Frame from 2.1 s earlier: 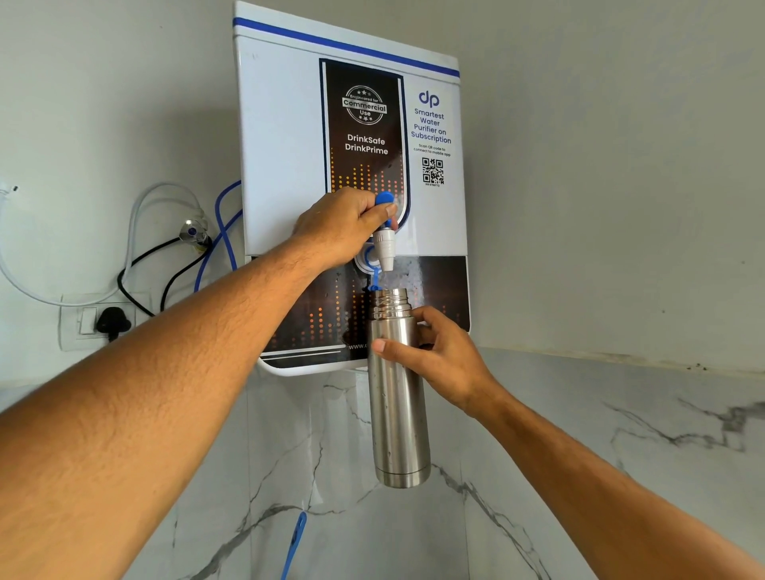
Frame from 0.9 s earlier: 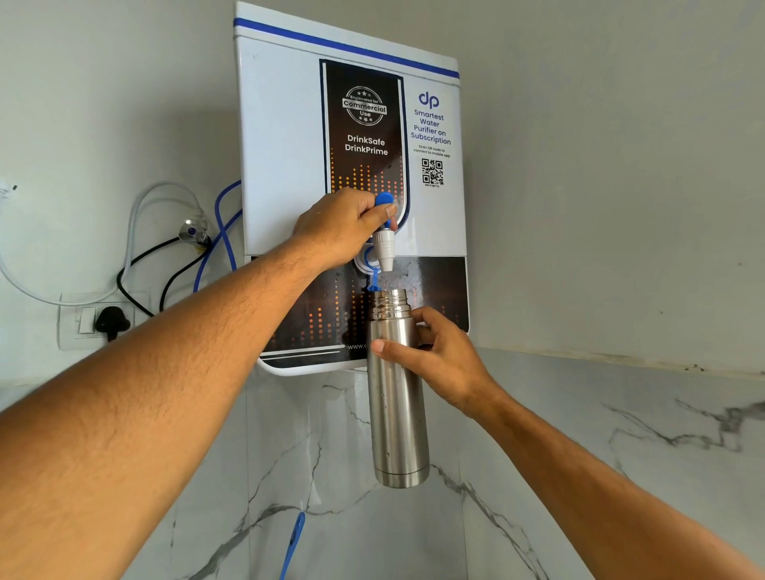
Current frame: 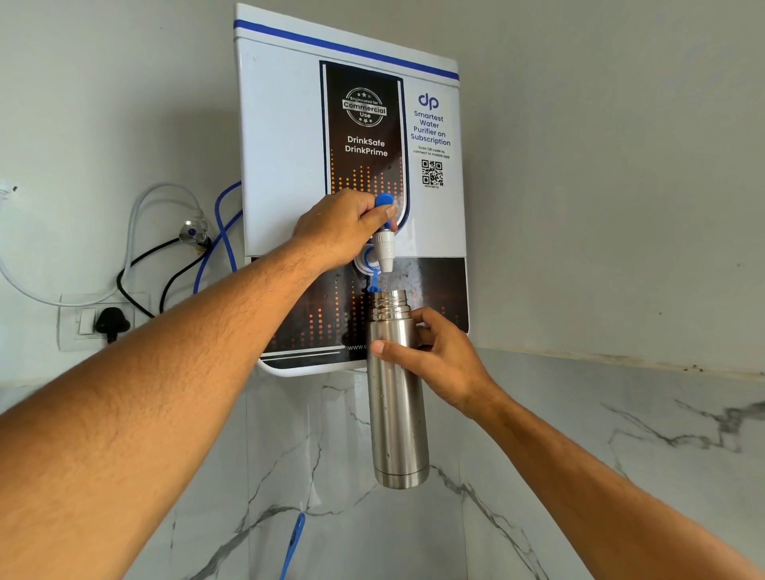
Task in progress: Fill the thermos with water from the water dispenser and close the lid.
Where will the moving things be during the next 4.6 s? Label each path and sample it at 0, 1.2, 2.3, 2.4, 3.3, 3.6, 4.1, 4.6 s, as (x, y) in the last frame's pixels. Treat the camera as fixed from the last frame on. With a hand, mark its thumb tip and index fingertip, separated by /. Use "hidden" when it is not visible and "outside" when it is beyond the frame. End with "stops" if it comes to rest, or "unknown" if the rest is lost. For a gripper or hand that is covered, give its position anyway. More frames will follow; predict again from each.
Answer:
stainless steel thermos: (397, 392) (397, 403) outside outside outside outside outside outside
left hand: (390, 204)/(389, 228) (389, 219)/(388, 232) outside outside outside outside outside outside
right hand: (376, 344)/(396, 318) (374, 355)/(395, 329) outside outside outside outside outside outside

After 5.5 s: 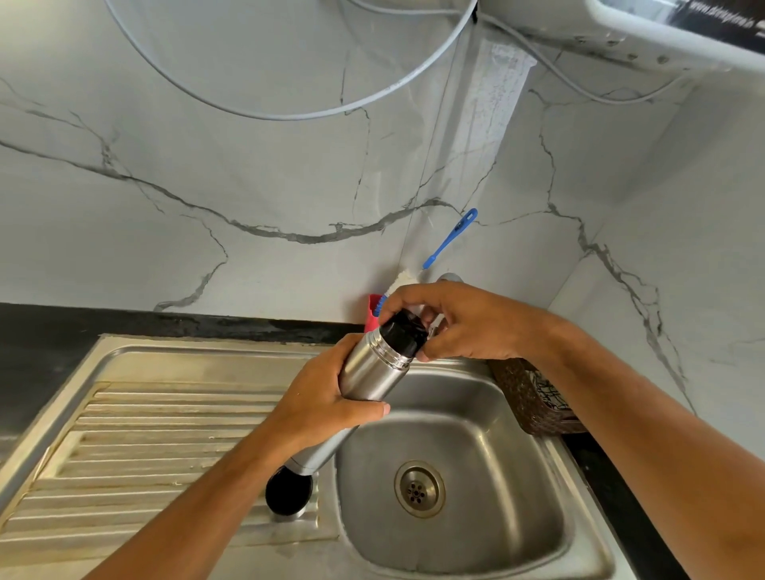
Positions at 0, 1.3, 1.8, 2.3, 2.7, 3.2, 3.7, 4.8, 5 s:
stainless steel thermos: (353, 399) (355, 402) (361, 403) (348, 397) (293, 396) (210, 480) (276, 439) (339, 416) (342, 413)
black thermos stopper: (404, 332) (398, 325) (398, 316) (387, 327) (328, 349) (243, 392) (315, 382) hidden hidden
steel cup lid with black interior: (288, 494) (288, 494) (288, 494) (288, 494) (288, 494) (290, 491) (348, 380) (378, 373) (377, 366)
left hand: (387, 408)/(385, 350) (392, 406)/(383, 349) (403, 402)/(389, 348) (386, 406)/(372, 353) (324, 414)/(301, 357) (258, 470)/(228, 415) (310, 458)/(297, 401) (369, 437)/(358, 378) (374, 429)/(360, 372)
right hand: (420, 355)/(384, 323) (382, 333)/(391, 327) (375, 308)/(400, 322) (362, 318)/(383, 330) (308, 329)/(327, 352) (288, 534)/(273, 466) (349, 407)/(330, 346) (368, 366)/(364, 353) (364, 351)/(377, 350)

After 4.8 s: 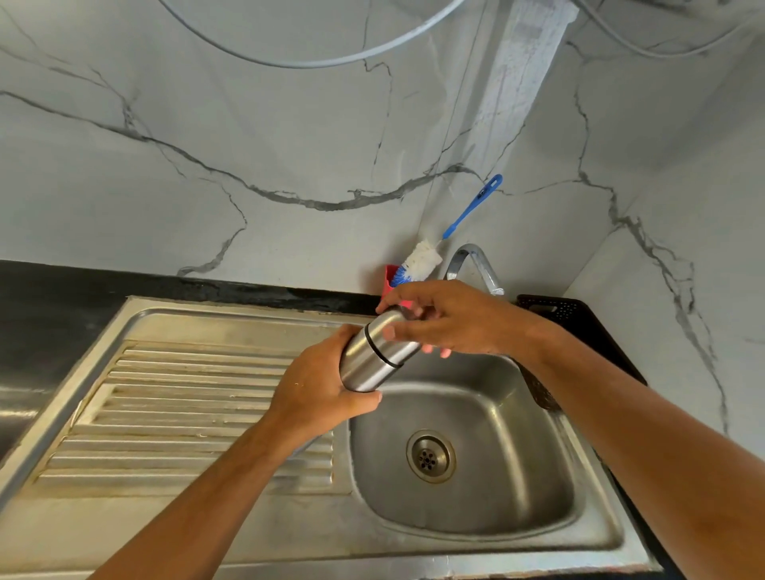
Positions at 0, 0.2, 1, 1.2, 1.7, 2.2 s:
stainless steel thermos: (354, 377) (357, 374) (398, 370) (389, 372) (321, 367) (271, 380)
steel cup lid with black interior: (393, 335) (392, 329) (428, 277) (414, 287) (327, 308) (264, 331)
left hand: (383, 399)/(374, 341) (388, 391)/(376, 335) (432, 368)/(425, 332) (422, 371)/(413, 330) (362, 365)/(328, 320) (307, 382)/(273, 338)
right hand: (384, 328)/(380, 316) (380, 313)/(393, 314) (395, 284)/(401, 252) (382, 289)/(399, 267) (301, 329)/(329, 293) (241, 363)/(264, 320)

